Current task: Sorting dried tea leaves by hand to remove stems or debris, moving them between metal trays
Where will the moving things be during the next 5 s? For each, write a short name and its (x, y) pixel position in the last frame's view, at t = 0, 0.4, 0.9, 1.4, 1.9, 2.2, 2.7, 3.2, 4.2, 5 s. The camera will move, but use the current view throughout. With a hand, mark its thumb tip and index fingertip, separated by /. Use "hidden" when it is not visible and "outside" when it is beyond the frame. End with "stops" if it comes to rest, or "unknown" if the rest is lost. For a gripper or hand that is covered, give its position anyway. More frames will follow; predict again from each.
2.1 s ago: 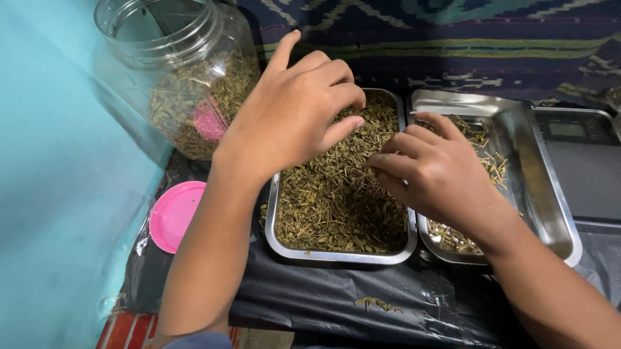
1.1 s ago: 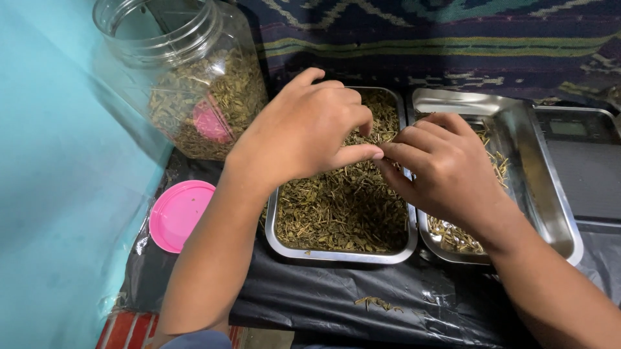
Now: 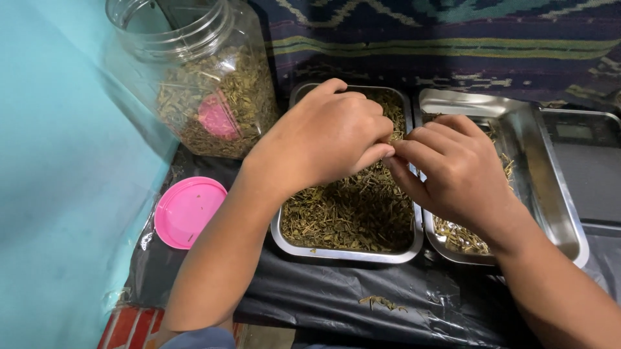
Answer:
dried tea sprig: (390, 142) (391, 143) (393, 146) (389, 142) (387, 151) (391, 150) (396, 151) (409, 139) (405, 146) (407, 151)
left hand: (390, 155)/(370, 149) (388, 152)/(371, 144) (388, 155)/(371, 151) (387, 153)/(365, 147) (382, 150)/(360, 154) (386, 151)/(361, 153) (389, 153)/(374, 148) (393, 154)/(384, 138) (396, 147)/(375, 142) (400, 157)/(391, 147)
right hand: (387, 152)/(398, 152) (385, 153)/(401, 154) (383, 156)/(403, 158) (389, 151)/(394, 146) (384, 155)/(399, 151) (388, 152)/(403, 152) (396, 150)/(407, 150) (416, 138)/(423, 140) (414, 144)/(418, 146) (411, 152)/(420, 154)

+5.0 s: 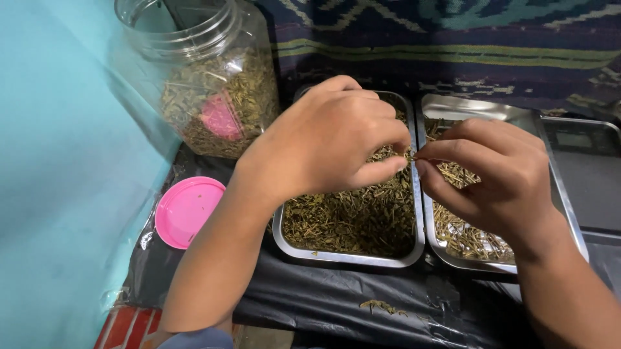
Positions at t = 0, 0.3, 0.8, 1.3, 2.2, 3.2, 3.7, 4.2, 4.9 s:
left hand: (404, 162)/(395, 151) (404, 158)/(387, 152) (401, 161)/(376, 157) (405, 158)/(382, 163) (406, 168)/(390, 169) unknown
right hand: (415, 157)/(424, 159) (411, 168)/(417, 176) (398, 165)/(415, 164) (411, 167)/(417, 170) (412, 168)/(424, 180) (407, 166)/(419, 169) (394, 175)/(409, 174) (374, 215)/(375, 206) (380, 191)/(373, 160)

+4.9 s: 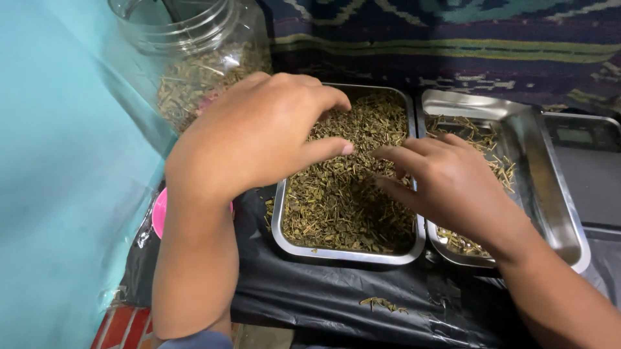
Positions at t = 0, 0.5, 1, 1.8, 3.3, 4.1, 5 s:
thin tea stem: hidden hidden hidden (373, 166) (390, 150) hidden hidden
left hand: (350, 147)/(345, 105) (351, 155)/(351, 110) (349, 155)/(350, 107) (359, 165)/(354, 135) (384, 155)/(376, 145) (340, 165)/(344, 145) (340, 158)/(355, 146)
right hand: (380, 188)/(373, 157) (369, 220)/(359, 186) (354, 232)/(323, 202) (382, 173)/(384, 164) (399, 158)/(403, 151) (457, 169)/(462, 117) (390, 208)/(377, 174)

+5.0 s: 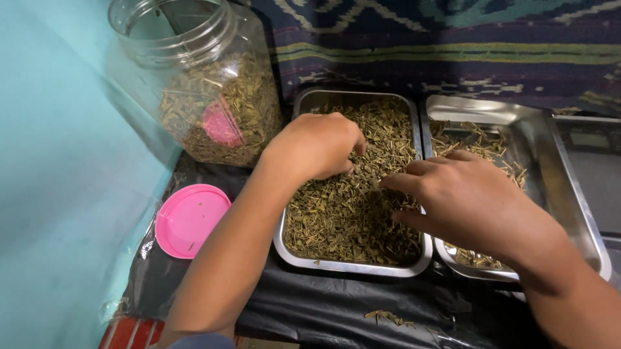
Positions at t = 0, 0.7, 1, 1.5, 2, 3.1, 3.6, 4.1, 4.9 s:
left hand: (346, 167)/(361, 154) (351, 174)/(352, 174) (362, 172)/(358, 168) (364, 175)/(353, 172) (357, 159)/(356, 173) (291, 12)/(279, 14) outside/(173, 0) (309, 13)/(292, 7) (342, 146)/(334, 134)
right hand: (398, 218)/(384, 184) (408, 208)/(400, 167) (409, 206)/(405, 163) (413, 205)/(406, 159) (412, 205)/(404, 159) (405, 186)/(408, 171) (408, 200)/(405, 168) (402, 211)/(391, 173) (432, 194)/(420, 153)

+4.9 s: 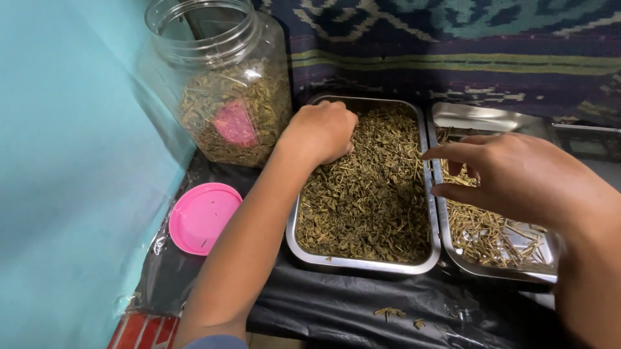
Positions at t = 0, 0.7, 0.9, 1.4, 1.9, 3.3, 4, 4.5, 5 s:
dried tea sprig: hidden hidden hidden hidden hidden hidden (412, 157) (422, 159) (427, 156)
left hand: (350, 149)/(342, 138) (363, 165)/(346, 168) (371, 161)/(356, 166) (388, 161)/(417, 149) (379, 168)/(388, 172) (347, 154)/(342, 163) (400, 161)/(452, 115) (417, 173)/(461, 119) (412, 146)/(406, 139)
right hand: (438, 195)/(426, 156) (431, 203)/(420, 164) (428, 203)/(417, 164) (438, 196)/(425, 158) (445, 195)/(430, 153) (441, 196)/(429, 156) (425, 181)/(426, 159) (430, 168)/(435, 162) (433, 161)/(445, 162)

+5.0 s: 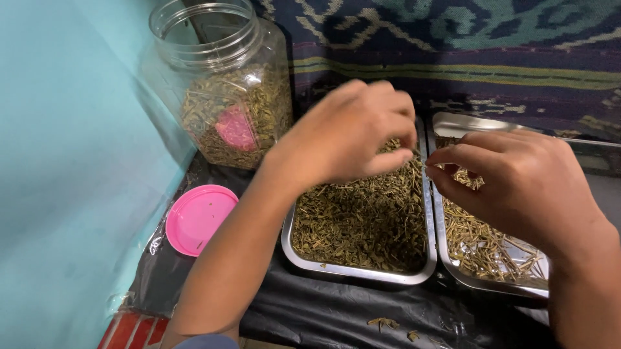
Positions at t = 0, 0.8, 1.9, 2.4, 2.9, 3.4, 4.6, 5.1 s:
dried tea sprig: hidden hidden hidden hidden (411, 178) (419, 168) (423, 161) (424, 168)
left hand: (409, 155)/(403, 147) (291, 9)/(271, 11) (363, 167)/(362, 121) (364, 166)/(363, 122) (399, 189)/(399, 168) (412, 171)/(405, 172) (410, 164)/(405, 156) (409, 158)/(401, 158)
right hand: (430, 171)/(442, 172) (422, 203)/(421, 171) (402, 217)/(393, 210) (403, 212)/(412, 216) (415, 178)/(423, 173) (416, 171)/(428, 166) (428, 163)/(439, 160) (426, 178)/(439, 178)

